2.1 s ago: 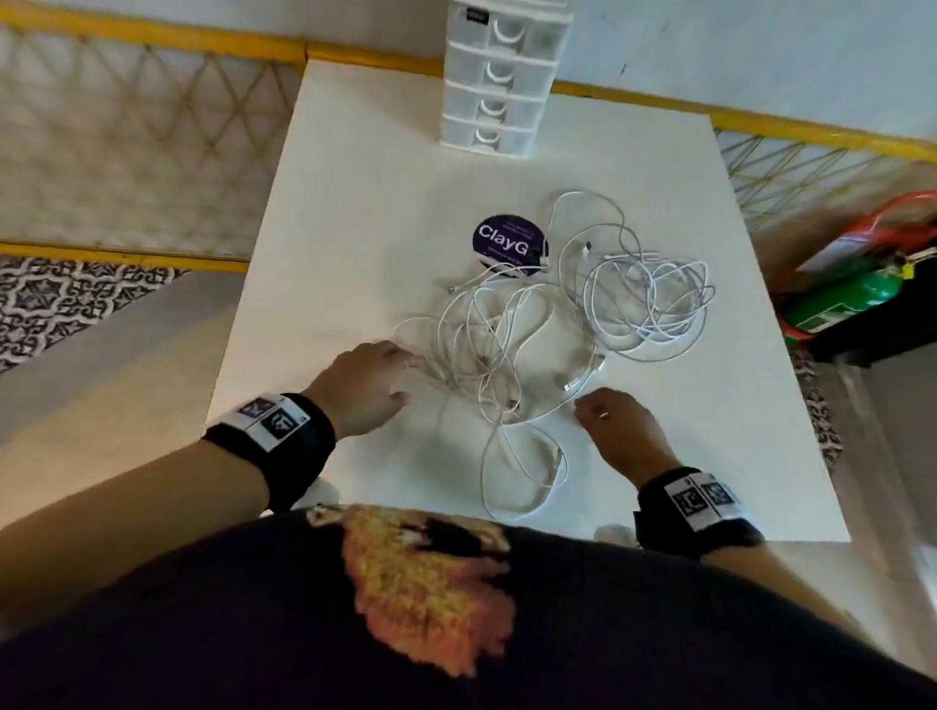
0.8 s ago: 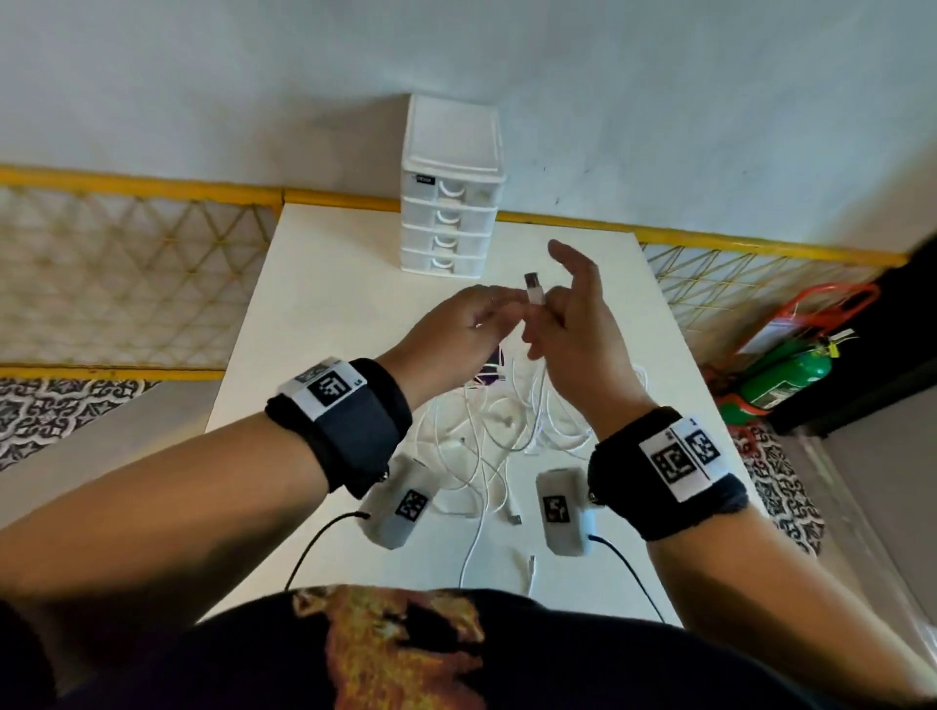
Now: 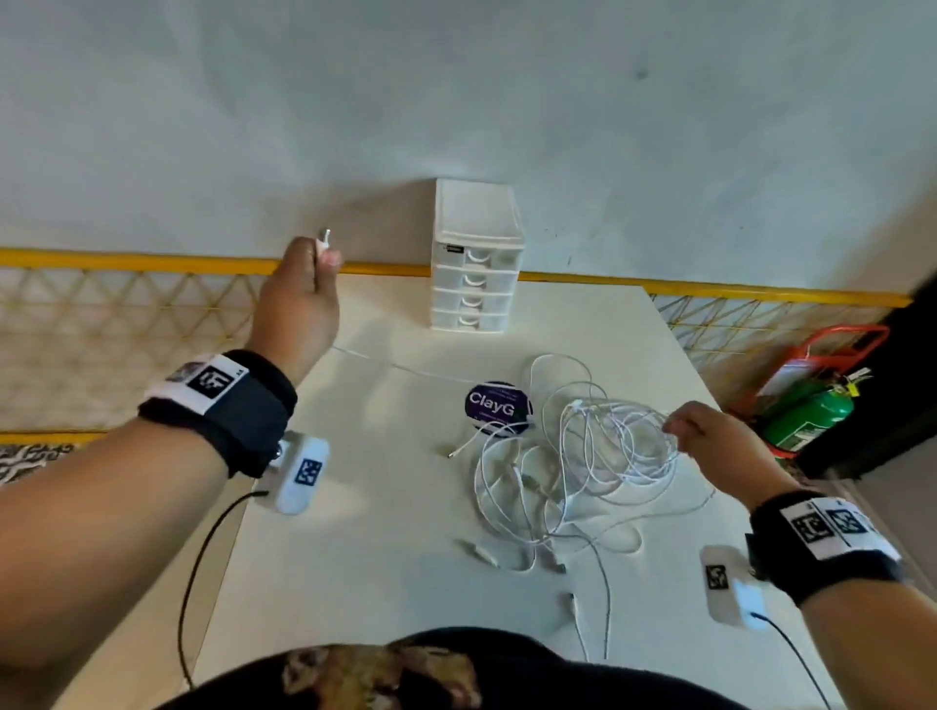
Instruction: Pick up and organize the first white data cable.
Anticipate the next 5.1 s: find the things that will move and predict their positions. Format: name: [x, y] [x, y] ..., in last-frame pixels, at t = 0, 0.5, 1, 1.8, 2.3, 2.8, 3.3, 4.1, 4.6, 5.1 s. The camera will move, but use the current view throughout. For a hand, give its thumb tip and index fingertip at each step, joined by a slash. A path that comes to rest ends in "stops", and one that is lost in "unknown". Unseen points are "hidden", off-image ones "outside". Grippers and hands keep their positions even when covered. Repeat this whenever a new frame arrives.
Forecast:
tangled bunch of white data cables: [564, 461] [578, 478] [548, 482] [535, 466] [525, 469] [581, 504] [612, 516] [657, 501] [661, 504] [673, 479]
left hand: [330, 246]/[330, 267] [356, 325]/[351, 328] [434, 367]/[415, 388] [434, 345]/[446, 343] [333, 211]/[360, 235] [415, 232]/[434, 257] [422, 183]/[429, 208] [641, 230]/[642, 268] [529, 233]/[532, 264] [690, 365]/[674, 351]
right hand: [678, 429]/[672, 436] [666, 509]/[679, 506] [548, 389]/[537, 389] [504, 344]/[502, 350] [512, 384]/[522, 382] [594, 347]/[599, 355] [663, 396]/[673, 399] [675, 376]/[680, 378] [700, 382]/[711, 395] [693, 354]/[704, 370]

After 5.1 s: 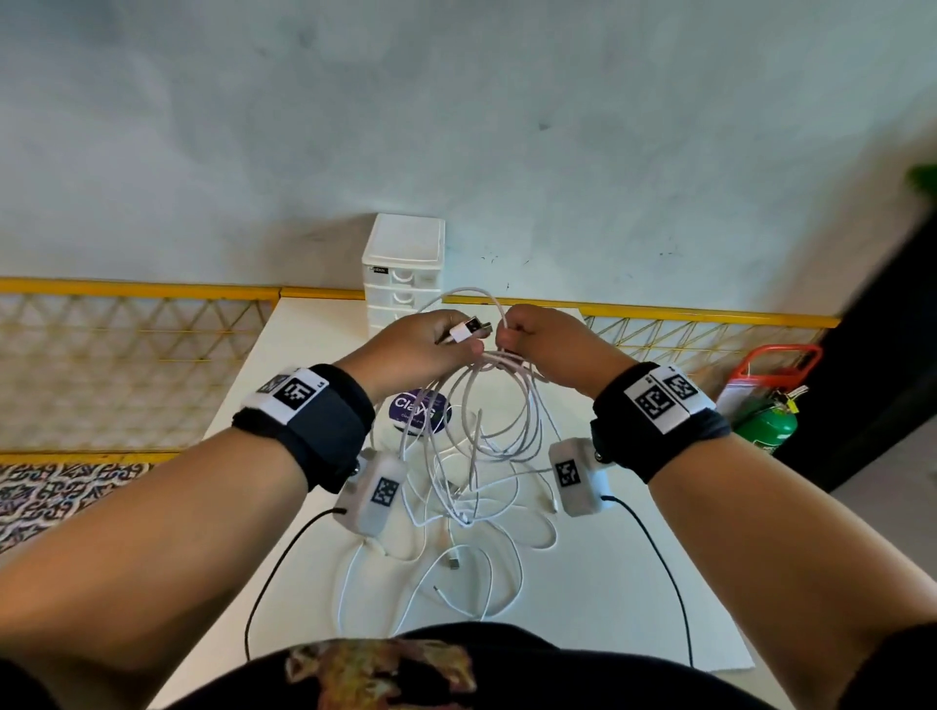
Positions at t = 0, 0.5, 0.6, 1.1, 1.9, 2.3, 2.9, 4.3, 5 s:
tangled bunch of white data cables: [476, 432] [465, 416] [465, 414] [460, 421] [463, 423] [452, 420] [452, 414] [443, 385] [441, 383]
left hand: [483, 338]/[483, 331] [443, 321]/[441, 333] [437, 316]/[432, 329] [483, 352]/[482, 320] [441, 321]/[430, 314] [459, 344]/[454, 316] [431, 330]/[428, 330] [439, 322]/[436, 326] [423, 309]/[425, 322]
right hand: [500, 333]/[513, 347] [510, 336]/[519, 350] [509, 337]/[519, 351] [486, 330]/[496, 349] [521, 329]/[515, 343] [508, 315]/[501, 331] [511, 289]/[525, 279] [481, 312]/[466, 335] [494, 329]/[486, 346]

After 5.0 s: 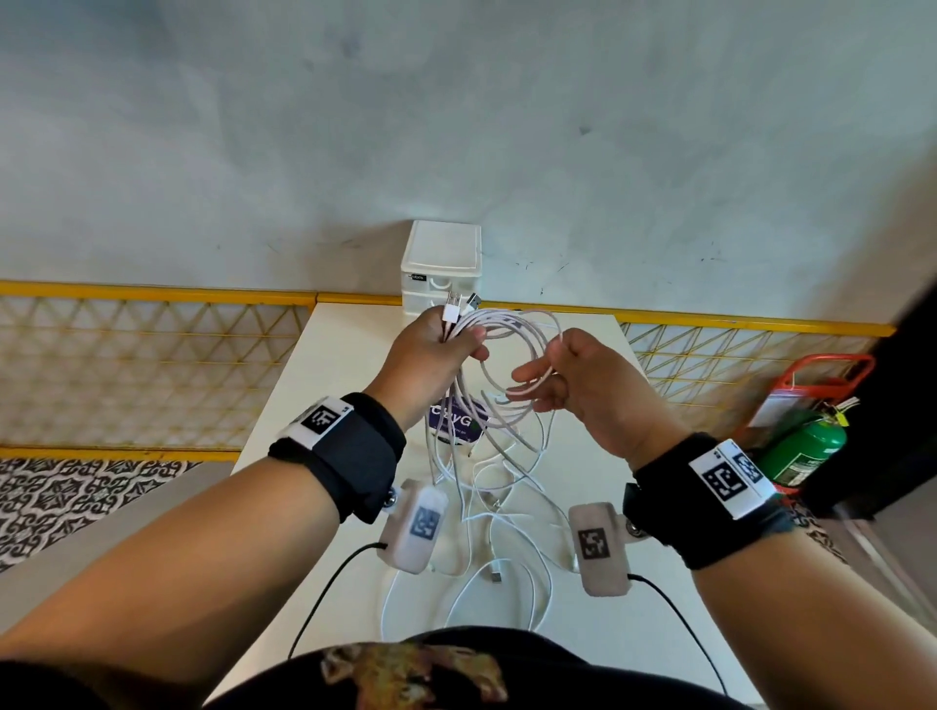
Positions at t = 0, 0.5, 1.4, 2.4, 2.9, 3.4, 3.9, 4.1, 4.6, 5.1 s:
tangled bunch of white data cables: [495, 398] [498, 403] [506, 420] [494, 402] [472, 392] [464, 389] [476, 395] [481, 399] [465, 409] [471, 417]
left hand: [477, 323]/[478, 335] [510, 348]/[485, 328] [497, 358]/[490, 359] [491, 345]/[487, 341] [462, 324]/[447, 346] [453, 317]/[417, 336] [445, 318]/[452, 331] [460, 324]/[467, 336] [436, 317]/[422, 341] [438, 323]/[425, 343]
right hand: [550, 344]/[543, 361] [527, 374]/[545, 371] [542, 295]/[547, 307] [575, 249]/[566, 264] [529, 307]/[532, 312] [522, 337]/[516, 336] [538, 312]/[532, 324] [548, 309]/[532, 329] [584, 307]/[580, 340] [575, 372]/[580, 385]

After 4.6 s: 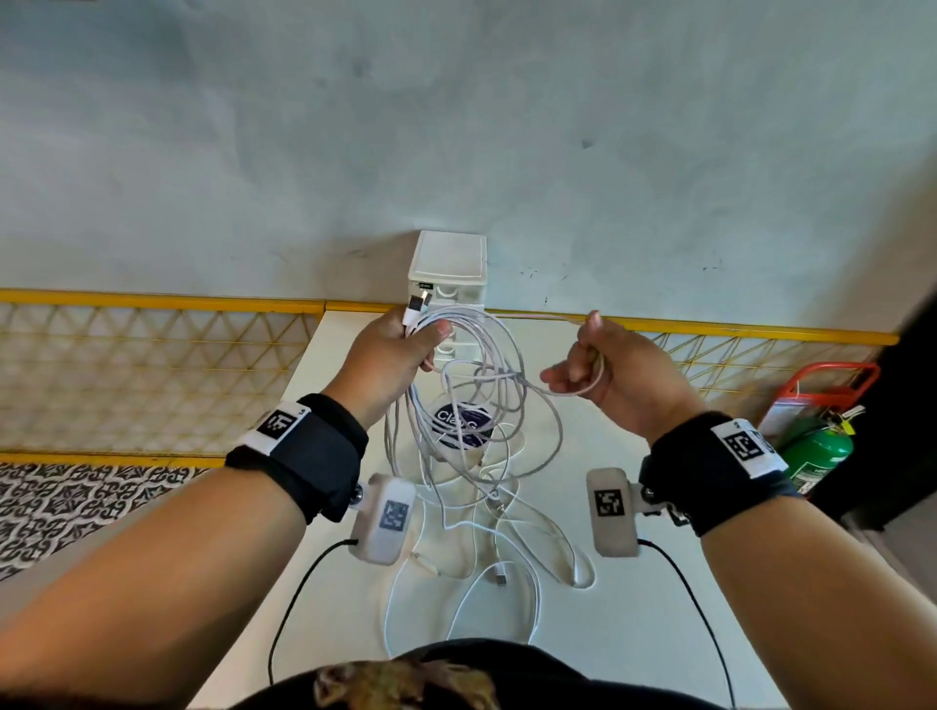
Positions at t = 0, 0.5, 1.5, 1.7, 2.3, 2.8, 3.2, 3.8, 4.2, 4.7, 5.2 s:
tangled bunch of white data cables: [471, 410] [478, 418] [483, 468] [475, 470] [427, 409] [427, 392] [411, 392] [436, 391] [452, 391] [456, 388] [444, 390]
left hand: [444, 321]/[431, 344] [446, 327]/[433, 346] [463, 406]/[451, 419] [459, 425]/[446, 434] [407, 355]/[409, 360] [360, 338]/[360, 333] [386, 353]/[393, 348] [395, 346]/[401, 342] [410, 367]/[408, 372] [398, 343]/[396, 353] [397, 332]/[386, 337]
right hand: [586, 312]/[582, 343] [578, 375]/[583, 387] [598, 352]/[580, 373] [588, 312]/[546, 375] [438, 357]/[431, 367] [469, 360]/[448, 345] [439, 356]/[420, 338] [474, 345]/[459, 337] [489, 345]/[474, 337] [496, 347]/[480, 340] [482, 348]/[468, 343]

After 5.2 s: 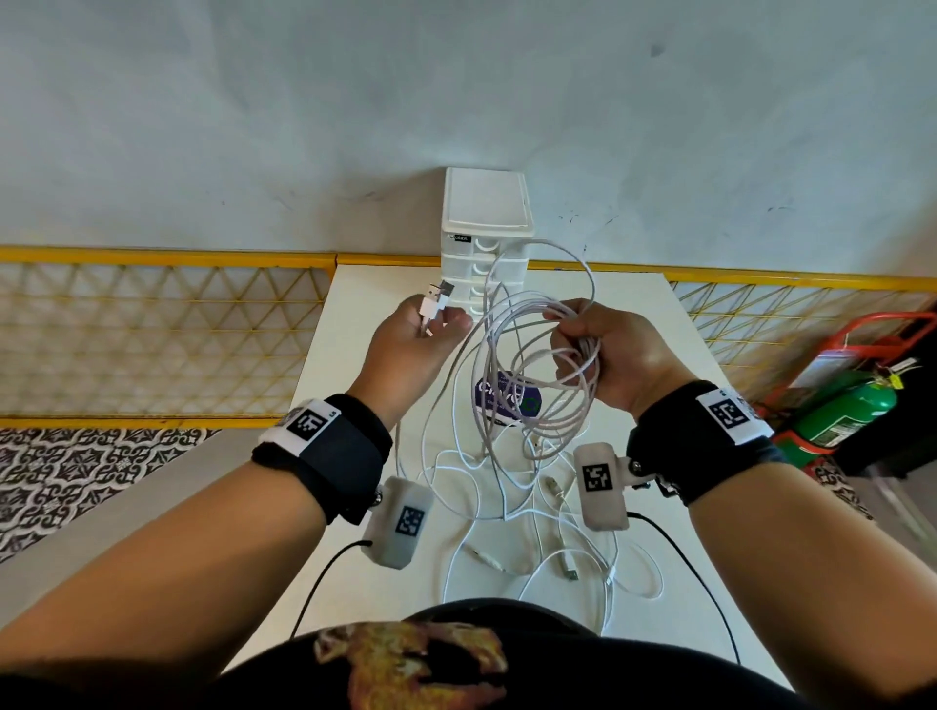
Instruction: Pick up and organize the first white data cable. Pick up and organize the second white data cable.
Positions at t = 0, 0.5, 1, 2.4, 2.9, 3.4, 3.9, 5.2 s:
tangled bunch of white data cables: [523, 384] [518, 384] [525, 387] [527, 440] [533, 453] [527, 423] [528, 478] [516, 498]
left hand: [464, 313]/[451, 320] [487, 303]/[468, 328] [419, 264]/[430, 279] [306, 153]/[330, 186] [225, 115]/[248, 155] [469, 344]/[465, 341] [430, 302]/[440, 318] [511, 269]/[500, 315]
right hand: [565, 329]/[548, 323] [547, 335]/[536, 318] [580, 344]/[563, 336] [570, 382]/[574, 395] [568, 391]/[562, 376] [555, 344]/[542, 313] [563, 457]/[559, 458] [500, 297]/[512, 292]

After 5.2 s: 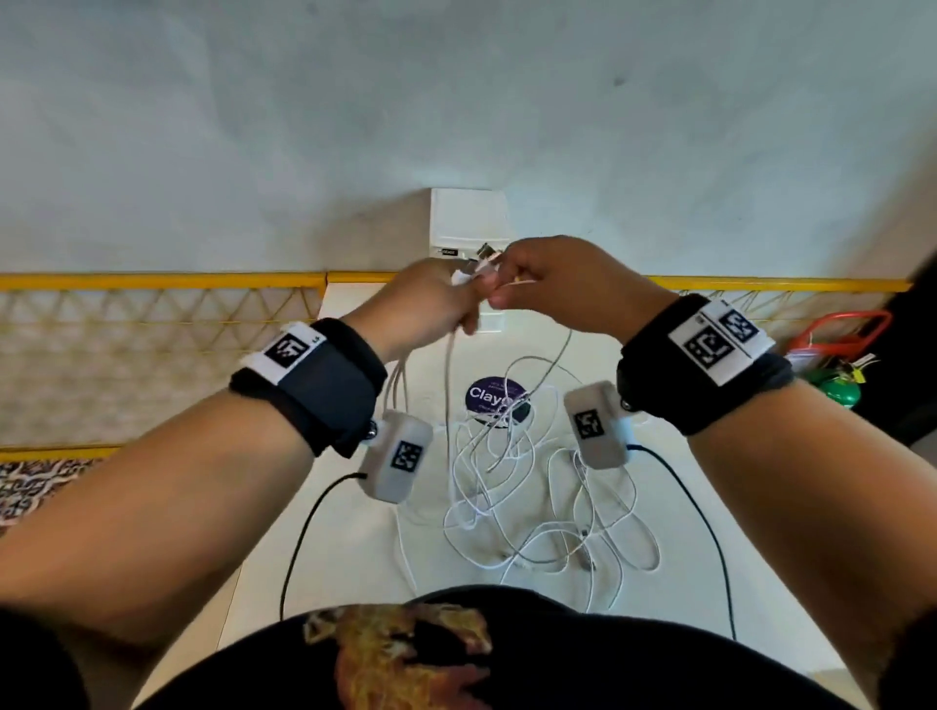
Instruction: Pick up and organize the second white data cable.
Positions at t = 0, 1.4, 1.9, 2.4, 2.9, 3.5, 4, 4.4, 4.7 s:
tangled bunch of white data cables: [512, 476] [556, 441] [513, 424] [494, 431] [542, 448] [538, 434] [586, 421] [632, 417] [667, 418]
left hand: [500, 268]/[491, 309] [368, 212]/[383, 236] [506, 290]/[505, 321] [516, 273]/[521, 302] [367, 251]/[367, 263] [544, 374]/[532, 385] [540, 345]/[526, 355] [464, 320]/[464, 335] [546, 324]/[548, 330]
right hand: [491, 295]/[500, 290] [585, 365]/[577, 361] [525, 339]/[528, 319] [496, 354]/[505, 335] [564, 378]/[577, 374] [514, 393]/[542, 309] [611, 361]/[622, 375] [716, 392]/[725, 409] [718, 361]/[713, 365]

